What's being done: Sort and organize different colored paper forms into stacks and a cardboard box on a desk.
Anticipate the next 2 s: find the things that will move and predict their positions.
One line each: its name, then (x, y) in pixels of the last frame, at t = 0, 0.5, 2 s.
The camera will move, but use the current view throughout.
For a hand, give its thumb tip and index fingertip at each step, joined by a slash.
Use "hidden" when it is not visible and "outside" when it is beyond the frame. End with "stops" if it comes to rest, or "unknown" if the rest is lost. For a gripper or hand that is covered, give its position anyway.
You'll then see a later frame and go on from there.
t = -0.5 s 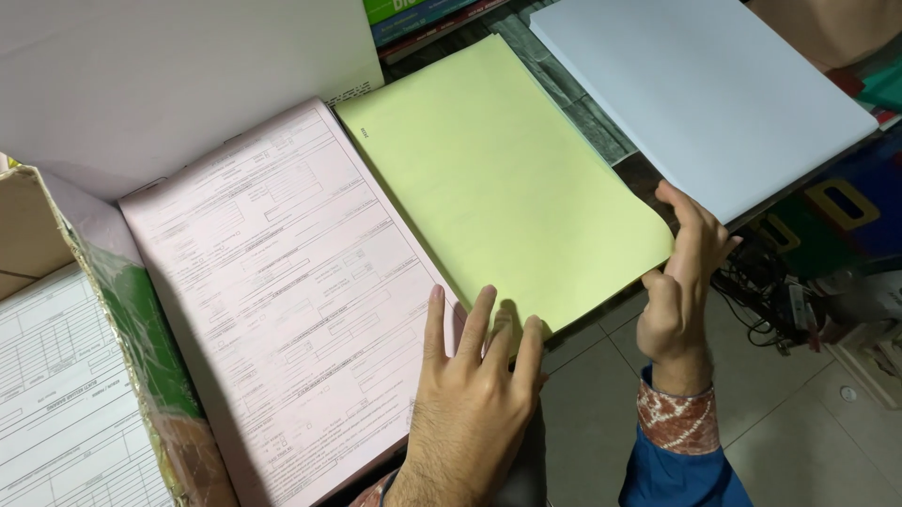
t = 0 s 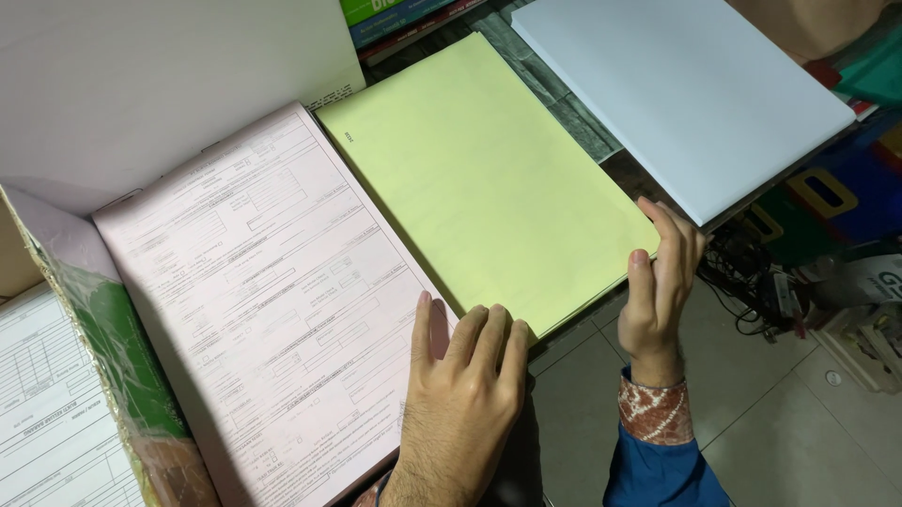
left hand: (510, 331)/(515, 328) (507, 325)/(510, 330) (504, 361)/(515, 339)
right hand: (646, 253)/(645, 202) (531, 50)/(475, 24) (657, 260)/(658, 221)

